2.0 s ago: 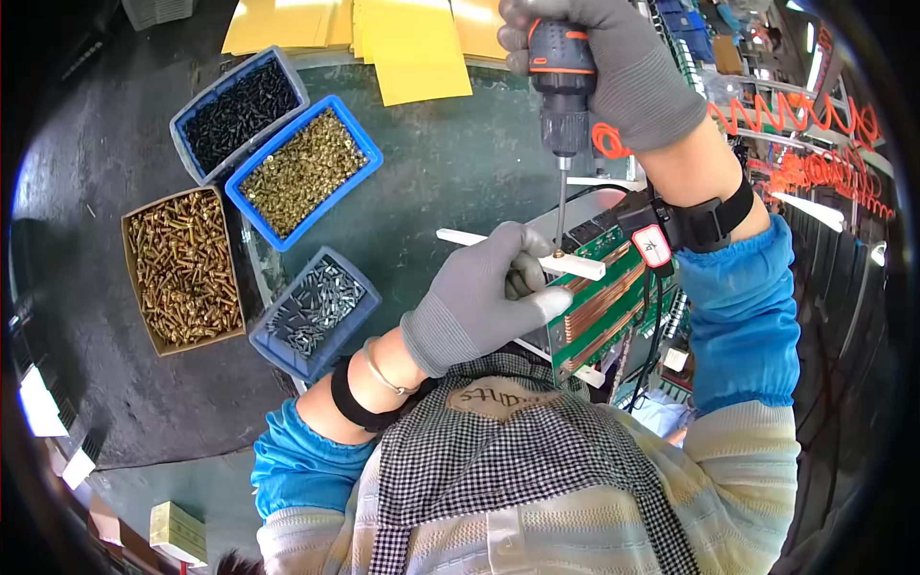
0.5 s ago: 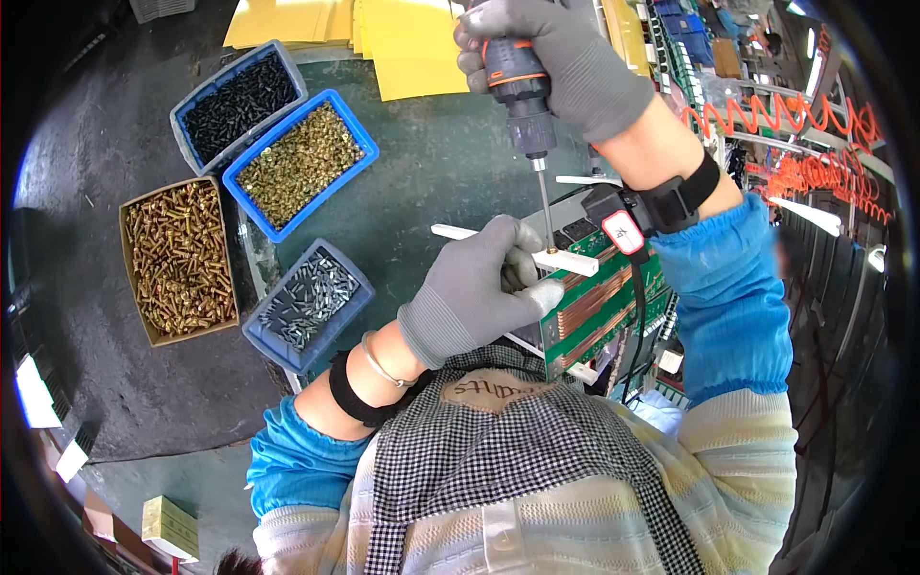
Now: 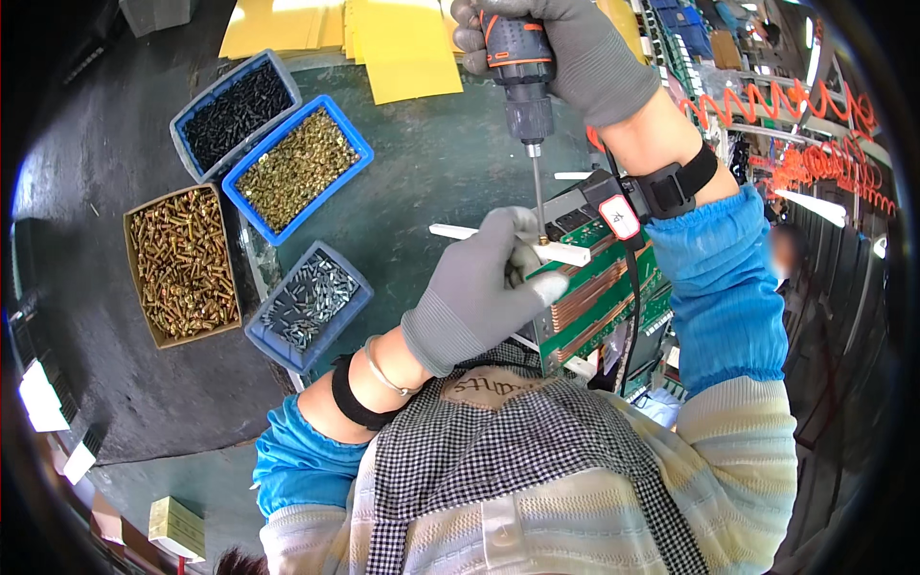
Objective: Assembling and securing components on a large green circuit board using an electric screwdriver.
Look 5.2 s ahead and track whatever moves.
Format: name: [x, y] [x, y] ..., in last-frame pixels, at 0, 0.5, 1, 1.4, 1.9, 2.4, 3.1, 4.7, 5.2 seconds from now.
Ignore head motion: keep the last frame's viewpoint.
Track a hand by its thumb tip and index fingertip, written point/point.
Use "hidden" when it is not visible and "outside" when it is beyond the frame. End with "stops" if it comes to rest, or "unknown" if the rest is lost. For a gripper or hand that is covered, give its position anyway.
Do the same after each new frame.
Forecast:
orange and black electric screwdriver: [517, 46] [713, 66] [797, 348] [731, 271] [700, 209] [696, 218] [697, 219] hidden [767, 325]
large green circuit board assembly: [598, 287] [590, 278] [593, 257] [574, 238] [600, 247] stops
left hand: [553, 291]/[535, 240] [538, 271]/[513, 217] [539, 286]/[500, 221] [537, 294]/[517, 235] [520, 289]/[493, 271] [498, 295]/[478, 285] [506, 294]/[486, 282] [313, 142]/[281, 137] [243, 142]/[252, 138]
right hand: outside/[482, 3] [788, 25]/outside [805, 357]/[814, 324] [729, 275]/[730, 239] [691, 240]/[678, 206] [683, 253]/[676, 222] [689, 255]/[673, 223] unknown

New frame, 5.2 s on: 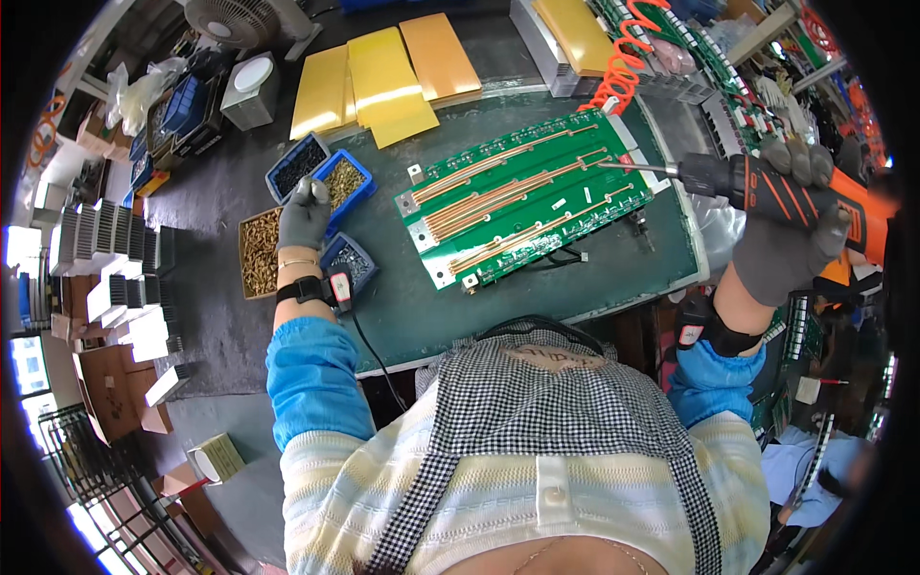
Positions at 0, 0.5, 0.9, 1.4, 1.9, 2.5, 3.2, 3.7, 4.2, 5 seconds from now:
orange and black electric screwdriver: [788, 194] [738, 154] [763, 171] [749, 161] [775, 102] [728, 78] [673, 48] stops
left hand: [305, 183]/[309, 181] [340, 192]/[366, 172] [495, 229]/[479, 208] [517, 237]/[500, 222] [432, 205]/[402, 180] [434, 235]/[423, 231] [443, 235]/[434, 232] [447, 233]/[438, 231] [441, 229]/[436, 236] [438, 225]/[436, 232]
right hand: [841, 225]/[823, 164] [813, 168]/[762, 38] [837, 181]/[793, 119] [803, 143]/[777, 101] [814, 90]/[782, 64] [747, 59]/[722, 48] [681, 18]/outside [670, 26]/[647, 7] [682, 23]/outside [678, 18]/outside

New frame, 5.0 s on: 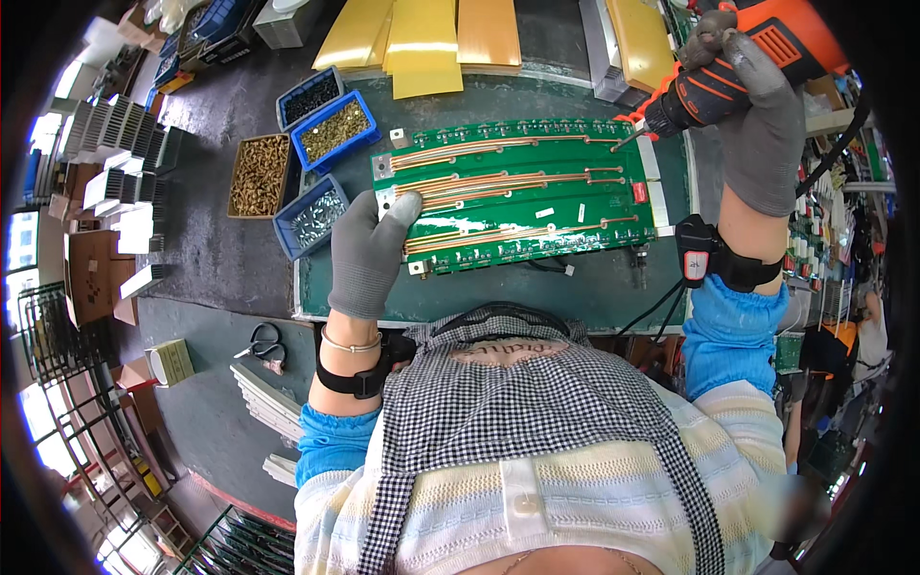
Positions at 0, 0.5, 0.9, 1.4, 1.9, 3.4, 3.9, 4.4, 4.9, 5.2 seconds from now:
orange and black electric screwdriver: [730, 83] [727, 75] [755, 106] [851, 212] [796, 289] [627, 180] [600, 164] [725, 198] [746, 214] [747, 225]
right hand: [751, 53]/outside [734, 52]/[714, 11] [767, 81]/[745, 59] unknown

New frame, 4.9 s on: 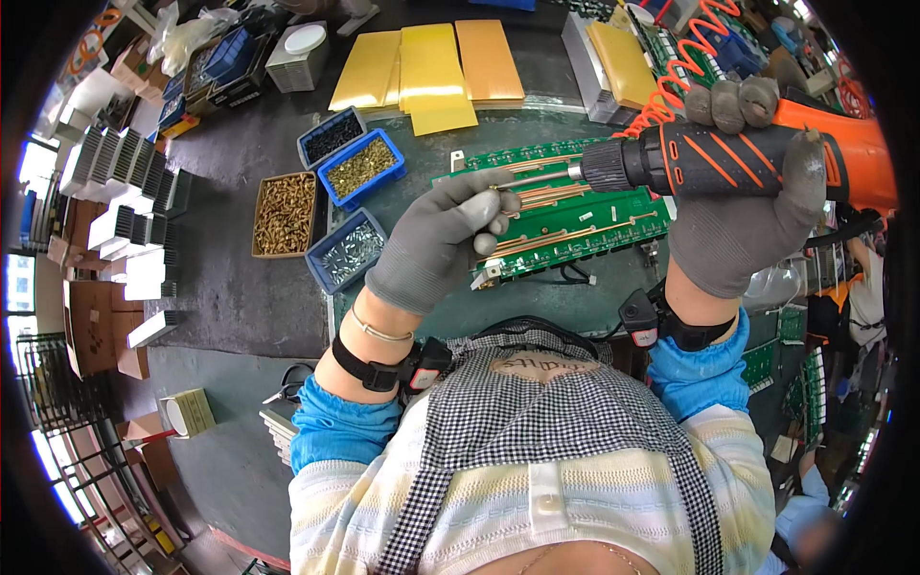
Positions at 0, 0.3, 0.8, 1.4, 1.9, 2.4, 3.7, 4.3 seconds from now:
orange and black electric screwdriver: [745, 161] [747, 168] [745, 152] [729, 144] [732, 145] [712, 120] [575, 42] [572, 49]
left hand: [482, 184]/[506, 176] [496, 201]/[515, 188] [505, 197]/[517, 187] [523, 210]/[527, 200] [513, 208]/[518, 190] [493, 206]/[492, 193] [445, 217]/[464, 214] [449, 222]/[464, 212]
right hand: [816, 154]/[765, 105] [815, 164]/[765, 84] [803, 138]/[764, 76] [780, 125]/[747, 69] [781, 126]/[747, 69] [737, 91]/[706, 71] [576, 28]/[559, 40] [609, 35]/[574, 42]

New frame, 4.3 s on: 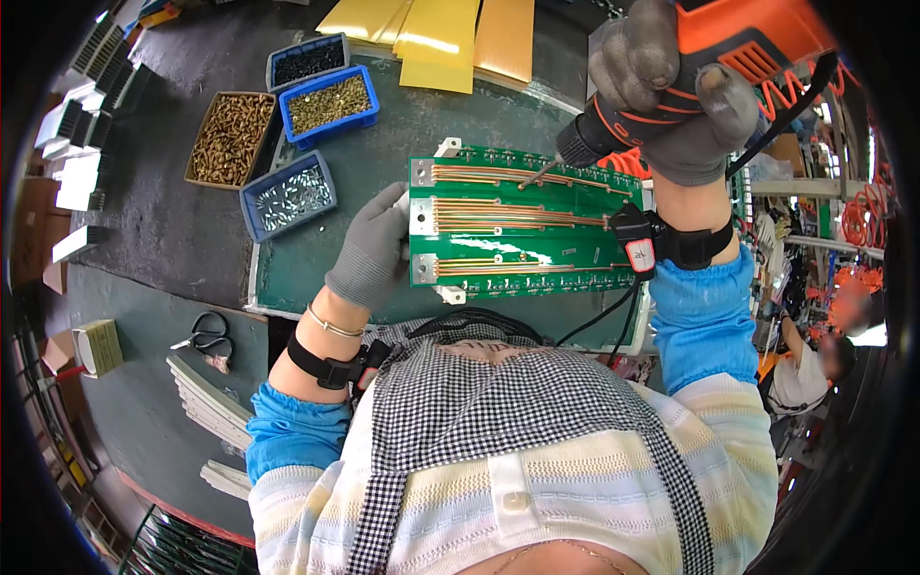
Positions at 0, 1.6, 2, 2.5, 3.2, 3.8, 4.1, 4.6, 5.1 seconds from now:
orange and black electric screwdriver: [673, 83] [849, 244] [800, 341] [775, 343] [775, 316] [768, 318] [771, 322] [775, 319] [771, 311]
large green circuit board assembly: [526, 221] [538, 206] stops
left hand: [414, 198]/[433, 190] [418, 217]/[424, 203] [560, 277]/[552, 260] [631, 298]/[603, 285] [627, 240]/[623, 259] [619, 292]/[615, 275] [618, 294]/[613, 277] [591, 277]/[610, 225] [594, 277]/[604, 240]

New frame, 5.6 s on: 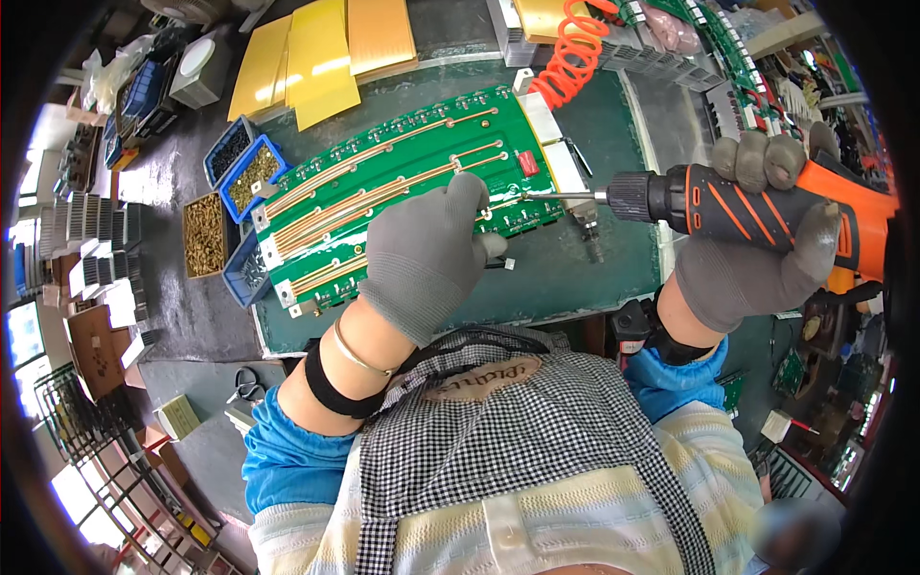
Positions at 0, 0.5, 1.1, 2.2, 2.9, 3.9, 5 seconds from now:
orange and black electric screwdriver: [762, 213] [784, 219] [780, 234] [751, 237] [727, 248] [664, 192] [801, 179]
left hand: [491, 246]/[470, 205] [506, 251]/[505, 198] [504, 273]/[475, 220] [585, 279]/[562, 219] [606, 255]/[577, 216] [599, 259]/[570, 183] [506, 242]/[496, 184]
right hand: [832, 236]/[814, 139] [859, 247]/[826, 128] [868, 279]/[823, 188] [734, 238]/[715, 175] [646, 272]/[698, 73] [591, 269]/outside [848, 190]/[819, 145]

